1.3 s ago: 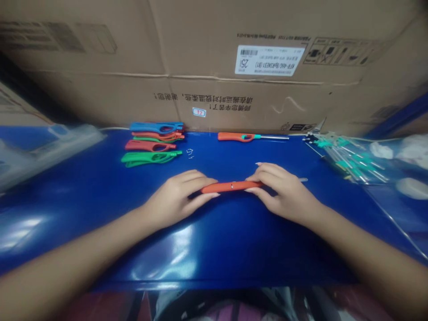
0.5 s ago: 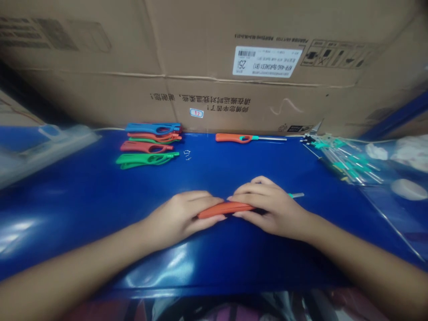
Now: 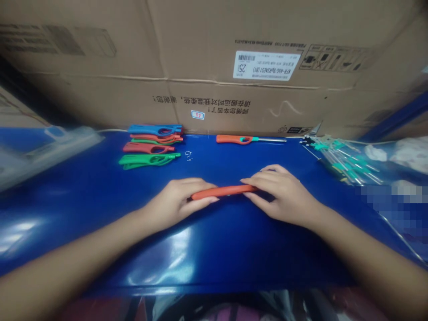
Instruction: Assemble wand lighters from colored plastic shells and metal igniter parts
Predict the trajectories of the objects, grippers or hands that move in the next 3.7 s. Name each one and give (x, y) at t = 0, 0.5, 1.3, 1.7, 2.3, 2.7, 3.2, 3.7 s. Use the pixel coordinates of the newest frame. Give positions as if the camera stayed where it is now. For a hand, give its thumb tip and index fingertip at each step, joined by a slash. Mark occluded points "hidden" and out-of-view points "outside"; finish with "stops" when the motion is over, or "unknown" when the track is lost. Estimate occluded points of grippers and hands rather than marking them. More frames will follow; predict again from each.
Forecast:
left hand: (214, 203)/(221, 192) (212, 202)/(222, 191) (212, 201)/(222, 188) (218, 209)/(224, 205) (217, 198)/(218, 176) (215, 192)/(214, 186) (216, 201)/(222, 192) (220, 206)/(226, 195)
right hand: (247, 194)/(240, 185) (247, 194)/(242, 189) (252, 193)/(250, 190) (250, 199)/(250, 197) (255, 186)/(252, 185) (250, 191)/(250, 191) (243, 198)/(243, 192) (236, 199)/(235, 193)

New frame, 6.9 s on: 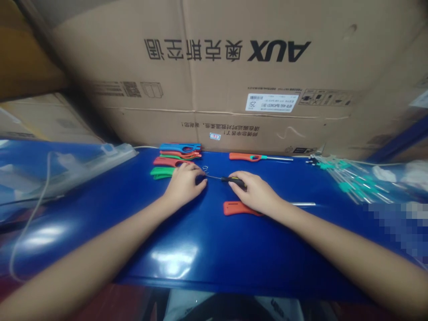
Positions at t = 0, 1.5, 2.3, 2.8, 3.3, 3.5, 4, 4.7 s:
orange wand lighter: (246, 208) (246, 208) (246, 208) (252, 205) (251, 206) (252, 206) (268, 211) (272, 208)
black and yellow screwdriver: (231, 180) (264, 183) (267, 185) (265, 180) (268, 179) (269, 177) (284, 178) (281, 175)
small silver screw: hidden (227, 191) (228, 198) (230, 203) (232, 203) (238, 206) (257, 214) (255, 207)
left hand: (205, 179)/(206, 176) (228, 194)/(228, 196) (227, 200)/(228, 202) (228, 206)/(228, 208) (237, 219)/(238, 199) (229, 216)/(239, 200) (251, 222)/(258, 211) (258, 216)/(259, 210)
right hand: (232, 184)/(227, 182) (270, 180)/(267, 183) (271, 184)/(269, 182) (266, 188)/(272, 164) (264, 193)/(280, 162) (265, 191)/(281, 157) (272, 190)/(293, 156) (275, 190)/(296, 163)

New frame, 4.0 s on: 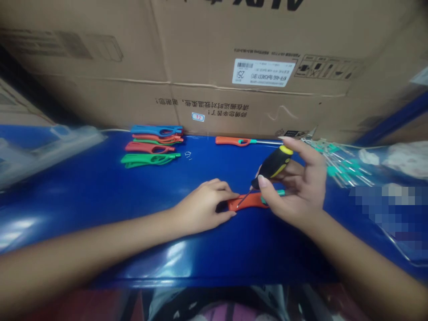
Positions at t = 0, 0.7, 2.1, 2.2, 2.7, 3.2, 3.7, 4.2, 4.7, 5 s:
orange wand lighter: (253, 200) (257, 197) (256, 198) (256, 198) (257, 197) (259, 198) (259, 198) (261, 198) stops
small silver screw: (237, 208) (238, 198) hidden hidden hidden hidden hidden hidden hidden hidden
left hand: (235, 213)/(243, 201) (242, 206)/(244, 199) (243, 214)/(250, 201) (243, 215)/(250, 202) (243, 214)/(249, 200) (243, 214)/(250, 199) (243, 214)/(250, 201) (244, 214)/(250, 203) (244, 214)/(253, 199) (245, 213)/(254, 199)
right hand: (257, 179)/(284, 137) (260, 179)/(287, 145) (254, 184)/(276, 150) (254, 185)/(276, 151) (254, 184)/(267, 148) (254, 182)/(265, 154) (254, 183)/(259, 156) (270, 180)/(255, 150) (271, 173)/(259, 151) (273, 170)/(258, 145)

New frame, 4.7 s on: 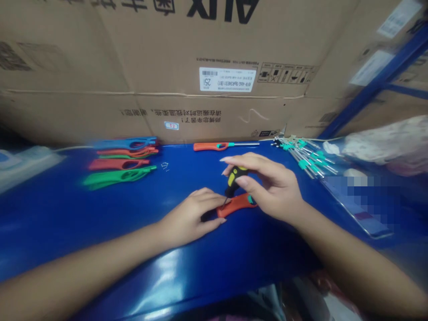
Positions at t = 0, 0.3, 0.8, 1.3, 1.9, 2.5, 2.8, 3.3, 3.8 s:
right hand: (240, 180)/(223, 160) (241, 177)/(222, 154) (230, 190)/(226, 167) (240, 181)/(223, 162) (228, 194)/(217, 175) (243, 180)/(222, 162) (238, 181)/(230, 171) (240, 189)/(222, 166) (239, 180)/(226, 160)

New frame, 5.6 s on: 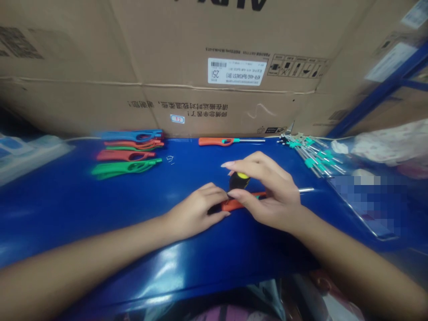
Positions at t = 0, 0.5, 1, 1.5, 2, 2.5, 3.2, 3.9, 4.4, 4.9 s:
orange wand lighter: (242, 202) (248, 196) (222, 175) (221, 141) stops
black and yellow screwdriver: (238, 182) (241, 182) (294, 144) hidden hidden hidden (314, 171) stops
blue plastic shell half: (132, 136) (132, 136) (132, 136) (132, 136) (132, 136) (132, 136) (120, 134) (138, 136) (131, 135) (177, 155)
blue plastic shell half: (132, 138) (132, 138) (132, 138) (132, 138) (132, 138) (132, 138) (117, 136) (138, 138) (131, 137) (177, 159)
left hand: (230, 213)/(233, 207) (230, 210)/(234, 203) (203, 179)/(206, 173) (205, 146)/(207, 141) (204, 138)/(206, 135) (217, 144)/(217, 136) (165, 149)/(165, 144) (139, 145)/(142, 132) (124, 139)/(135, 132) (167, 163)/(174, 157)
right hand: (233, 192)/(223, 168) (230, 190)/(221, 169) (283, 144)/(281, 141) (300, 172)/(290, 160) (295, 164)/(291, 155) (300, 165)/(291, 157) (260, 163)/(258, 165) (247, 170)/(248, 173) (248, 171)/(248, 173) (245, 167)/(239, 158)

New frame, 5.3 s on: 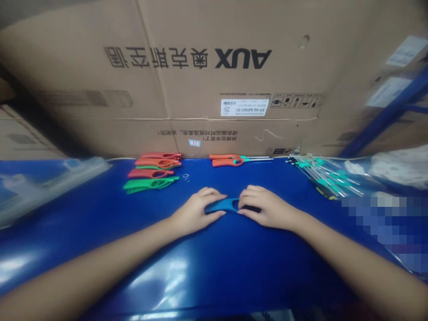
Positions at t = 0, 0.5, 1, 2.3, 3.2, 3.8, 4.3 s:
blue plastic shell half: (224, 204) (226, 194) (224, 198) (232, 195) stops
blue plastic shell half: (224, 207) (227, 202) (231, 222) (235, 213) stops
metal igniter wand with green collar: hidden hidden hidden hidden (314, 166) (316, 160) (320, 149)
left hand: (225, 213)/(231, 199) (217, 206)/(221, 190) (217, 206)/(221, 190) (215, 208)/(223, 202) (220, 220)/(224, 211) stops
right hand: (240, 212)/(241, 212) (244, 197)/(245, 198) (243, 211)/(247, 211) (274, 171)/(273, 170) (309, 175)/(317, 178) (318, 166)/(318, 170) (320, 155)/(321, 155)

